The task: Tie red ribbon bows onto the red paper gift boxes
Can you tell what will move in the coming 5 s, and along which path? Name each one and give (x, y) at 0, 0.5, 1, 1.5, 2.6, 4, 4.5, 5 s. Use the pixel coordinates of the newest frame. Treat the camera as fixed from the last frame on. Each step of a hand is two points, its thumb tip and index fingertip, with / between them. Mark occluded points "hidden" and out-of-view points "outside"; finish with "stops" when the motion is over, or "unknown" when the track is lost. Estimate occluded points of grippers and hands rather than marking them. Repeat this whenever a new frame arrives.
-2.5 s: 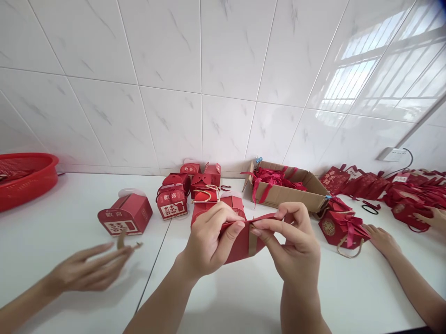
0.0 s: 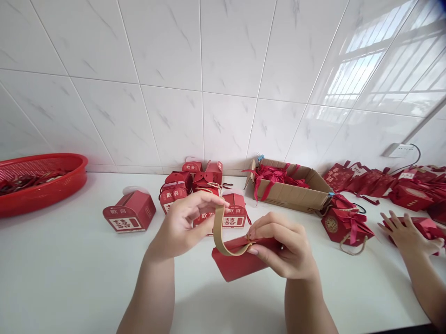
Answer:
plain red tapered gift box: (244, 260) (243, 256) (245, 255) (245, 255) (251, 245) (252, 240) (257, 240) (254, 246)
tan handle strap: (220, 243) (222, 240) (224, 242) (227, 246) (232, 246) (232, 245) stops
left hand: (216, 216)/(224, 206) (234, 230)/(241, 228) (237, 233)/(246, 231) (240, 240)/(242, 232) (243, 239)/(248, 236) (239, 241)/(247, 237) (242, 238)/(250, 242) (240, 238)/(246, 239)
right hand: (251, 249)/(252, 243) (244, 244)/(245, 240) (247, 244)/(248, 241) (248, 243)/(249, 240) (254, 240)/(252, 237) (254, 236)/(256, 233) (252, 244)/(253, 235) (253, 243)/(247, 234)

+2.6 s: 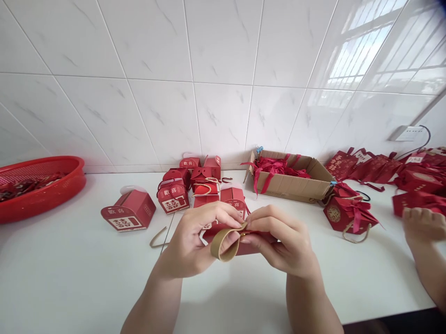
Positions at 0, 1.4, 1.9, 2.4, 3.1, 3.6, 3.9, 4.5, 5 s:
plain red tapered gift box: (244, 243) (245, 238) (249, 238) (246, 244) (243, 248) (241, 252) (238, 251) (238, 245) (231, 244)
tan handle strap: (224, 245) (223, 244) (223, 243) (223, 240) (222, 232) (222, 230) (223, 229) (223, 222) (220, 213)
left hand: (236, 237)/(240, 234) (232, 239)/(239, 236) (234, 236)/(241, 240) (233, 236)/(239, 237) (239, 236)/(228, 224) (240, 236)/(228, 223) (240, 234)/(228, 222) (231, 229)/(235, 211) (220, 220)/(224, 203)
right hand: (247, 238)/(245, 235) (247, 233)/(248, 231) (244, 242)/(244, 233) (245, 241)/(238, 232) (248, 234)/(237, 235) (247, 234)/(236, 233) (246, 233)/(234, 230) (245, 225)/(235, 222) (237, 220)/(231, 218)

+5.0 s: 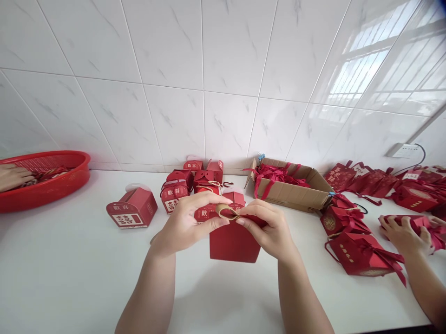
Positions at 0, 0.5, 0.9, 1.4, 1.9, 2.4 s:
plain red tapered gift box: (235, 241) (229, 247) (226, 247) (228, 252) stops
left hand: (225, 219)/(230, 203) (231, 210)/(226, 211) (233, 211)/(227, 213) (234, 211)/(227, 214) stops
right hand: (240, 220)/(235, 217) (231, 222)/(228, 218) (228, 223)/(226, 217) (225, 226)/(221, 216) (231, 228)/(232, 230) (232, 228)/(233, 232)

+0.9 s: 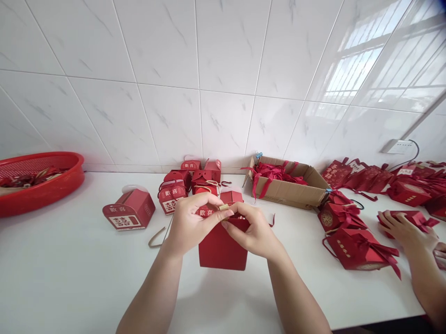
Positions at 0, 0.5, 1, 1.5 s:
right hand: (226, 223)/(224, 217) (223, 226)/(219, 215) (229, 227)/(230, 230) (230, 228)/(231, 231)

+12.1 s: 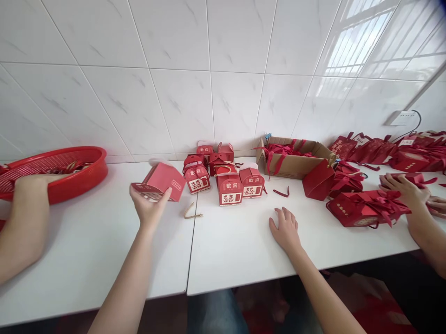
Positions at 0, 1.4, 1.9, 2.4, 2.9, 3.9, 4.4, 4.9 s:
red gift box with white handle: hidden (239, 223) (244, 219) (245, 216) (246, 217) (246, 216) (246, 217) (240, 216)
long red ribbon: hidden hidden hidden hidden hidden (285, 158) (298, 183) (325, 235)
right hand: (272, 219)/(275, 211) (276, 218)/(276, 210) (274, 221)/(274, 213) (285, 177)/(280, 174) (278, 168)/(274, 164) (420, 175)/(393, 165) unknown

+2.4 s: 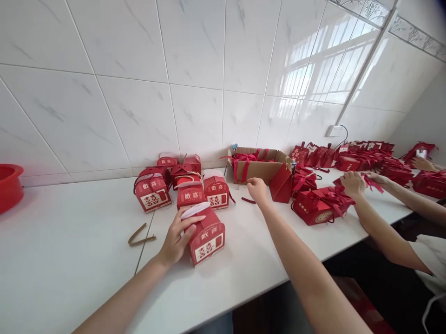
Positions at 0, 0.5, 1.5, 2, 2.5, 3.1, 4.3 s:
long red ribbon: hidden hidden (246, 166) (255, 188) (276, 238) (239, 251) (245, 255)
left hand: (195, 227)/(204, 221) (195, 226)/(205, 219) (196, 226)/(206, 220) (195, 228)/(200, 219) (189, 231)/(196, 218) (191, 232)/(196, 218) (202, 216)/(204, 225)
right hand: (251, 186)/(247, 184) (244, 179)/(241, 176) (348, 168)/(330, 163) unknown

